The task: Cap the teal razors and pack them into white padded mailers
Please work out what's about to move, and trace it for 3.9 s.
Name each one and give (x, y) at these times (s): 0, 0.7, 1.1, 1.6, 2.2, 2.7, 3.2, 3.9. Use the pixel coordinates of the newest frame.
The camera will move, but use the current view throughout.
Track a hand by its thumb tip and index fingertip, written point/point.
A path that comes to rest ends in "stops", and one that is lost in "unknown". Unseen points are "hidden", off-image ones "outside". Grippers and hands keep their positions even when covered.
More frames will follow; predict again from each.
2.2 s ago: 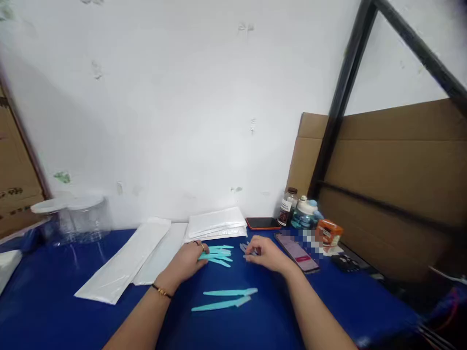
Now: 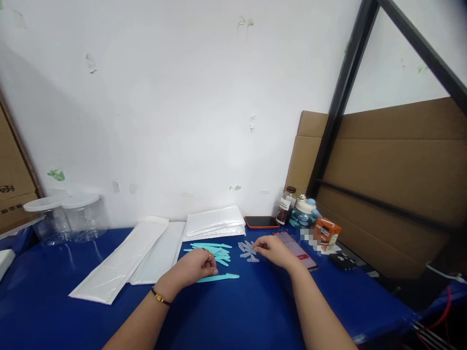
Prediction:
teal razor: (216, 278) (222, 279) (225, 284) (225, 283) (221, 291) stops
teal razor: hidden hidden hidden hidden hidden (221, 267) (222, 270) (227, 278)
clear razor cap: hidden (254, 259) (262, 273) (242, 283) (242, 287) stops
left hand: (216, 273)/(214, 275) (215, 280)/(214, 280) (217, 286)/(216, 284) (218, 287)/(218, 285) (206, 260)/(204, 254) (210, 263)/(209, 270) (217, 274)/(217, 274) (221, 276)/(224, 283)
right hand: (257, 250)/(254, 252) (264, 256)/(252, 257) (264, 278)/(262, 274) (245, 286)/(244, 285) (254, 261)/(252, 258) (252, 266)/(249, 269) (251, 267)/(249, 270) (244, 275)/(241, 278)

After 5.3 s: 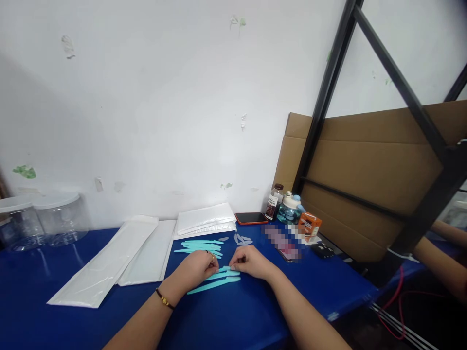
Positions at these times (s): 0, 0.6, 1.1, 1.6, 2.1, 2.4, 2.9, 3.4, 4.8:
teal razor: (221, 269) (214, 276) stops
teal razor: hidden (206, 262) (210, 260) (215, 262) (218, 266) (215, 270) stops
left hand: (217, 268)/(216, 272) (201, 255)/(201, 261) (206, 261)/(205, 262) (211, 264)/(210, 265) (213, 265)/(210, 263) (192, 255)/(190, 254) (205, 264)/(204, 266) (211, 263)/(210, 264) (209, 258)/(207, 260)
right hand: (233, 265)/(230, 267) (241, 248)/(238, 251) (234, 257)/(233, 258) (232, 259)/(231, 260) (231, 262)/(229, 262) (255, 239)/(251, 239) (246, 255)/(244, 251) (236, 260)/(233, 257) (237, 256)/(233, 256)

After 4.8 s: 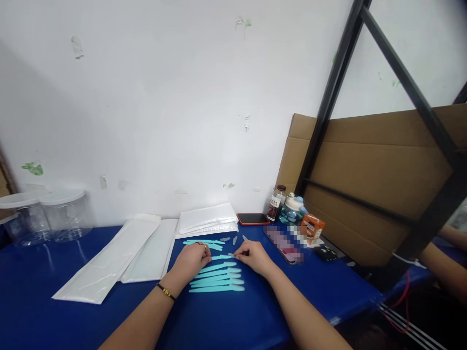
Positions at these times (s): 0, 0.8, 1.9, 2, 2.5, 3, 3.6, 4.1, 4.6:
teal razor: hidden (209, 246) (212, 252) (212, 253) (215, 256) stops
left hand: (211, 258)/(209, 260) (204, 249)/(207, 242) (203, 253)/(202, 254) (203, 253)/(202, 254) (204, 248)/(206, 242) (203, 251)/(203, 252) (207, 252)/(206, 253) (203, 245)/(206, 241) (203, 249)/(204, 250)
right hand: (239, 257)/(235, 257) (237, 239)/(236, 238) (231, 252)/(229, 249) (230, 252)/(228, 249) (249, 232)/(246, 233) (235, 248)/(235, 248) (230, 250)/(228, 252) (230, 240)/(226, 240) (229, 249)/(229, 249)

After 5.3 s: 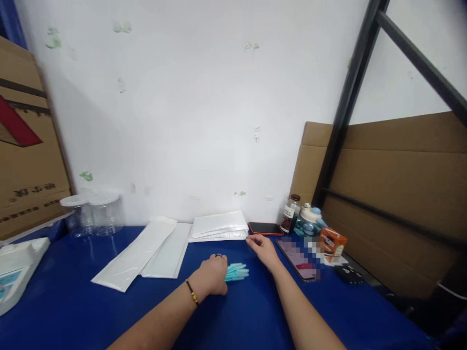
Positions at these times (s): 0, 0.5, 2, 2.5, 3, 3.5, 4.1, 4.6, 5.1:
white padded mailer: (136, 254) (136, 254) (198, 244) (209, 239) (211, 242) (204, 237) (190, 259) (221, 288) (229, 303)
bunch of teal razors: (233, 272) (228, 248) (239, 240) (266, 221) (233, 212) (217, 206) hidden hidden hidden
left hand: (224, 289)/(227, 268) (227, 259)/(227, 249) (209, 263)/(200, 219) (208, 248)/(208, 223) (217, 248)/(213, 223) (208, 242)/(202, 220) (200, 257)/(213, 229) (209, 333)/(218, 325) outside/(229, 345)
right hand: (248, 240)/(247, 240) (234, 266)/(227, 243) (230, 228)/(228, 235) (263, 203)/(253, 209) (227, 194)/(221, 198) (195, 213)/(199, 205) (212, 236)/(213, 231) (239, 334)/(229, 332) outside/(239, 342)

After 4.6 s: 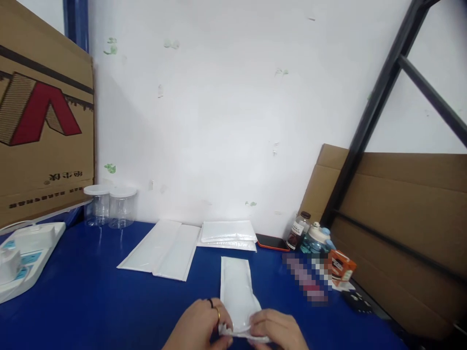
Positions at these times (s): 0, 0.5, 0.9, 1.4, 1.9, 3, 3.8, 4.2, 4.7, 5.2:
white padded mailer: (238, 296) (243, 313) (241, 305) (235, 237) (231, 224) (236, 225) stops
white padded mailer: hidden hidden hidden hidden (229, 245) (217, 245) (217, 236) (173, 239) (189, 245) (173, 233)
bunch of teal razors: hidden hidden hidden hidden hidden hidden (246, 260) (249, 264) (237, 276) (236, 276)
left hand: (223, 341)/(233, 334) outside (242, 349)/(247, 339) (212, 237)/(209, 227) (200, 235)/(195, 224) (175, 230)/(196, 228) (225, 223)/(221, 212) (164, 227)/(168, 217) (181, 229)/(179, 214) (176, 246)/(174, 237)
right hand: (255, 346)/(246, 342) outside (254, 341)/(245, 344) (264, 226)/(262, 223) (259, 221)/(260, 219) (251, 247)/(250, 246) (249, 246)/(245, 255) (265, 247)/(261, 259) (253, 252)/(253, 261) (253, 253)/(252, 260)

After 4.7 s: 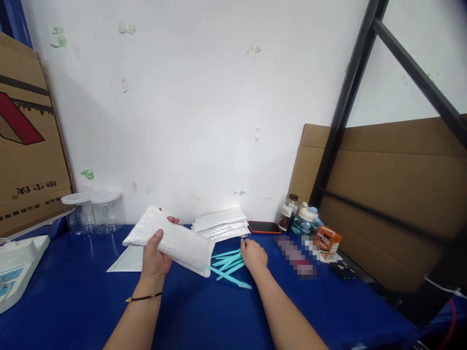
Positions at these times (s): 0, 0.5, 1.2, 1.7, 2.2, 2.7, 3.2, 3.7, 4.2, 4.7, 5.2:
white padded mailer: (170, 241) (154, 232) (148, 246) (144, 254) stops
bunch of teal razors: (229, 263) (227, 263) (227, 265) (210, 272) (215, 271) stops
teal razor: hidden hidden hidden hidden hidden hidden hidden (215, 260) (213, 252) (215, 248) (215, 248)
left hand: (159, 227)/(158, 212) (159, 244)/(157, 236) unknown
right hand: (243, 239)/(244, 247) (242, 240)/(243, 247) (244, 302)/(232, 250) (224, 262)/(219, 254) (226, 249)/(225, 253) (237, 247)/(239, 246) (237, 256)/(238, 256) (225, 261)/(227, 260) (237, 251)/(238, 251) (220, 255)/(223, 258) (236, 247)/(241, 249)

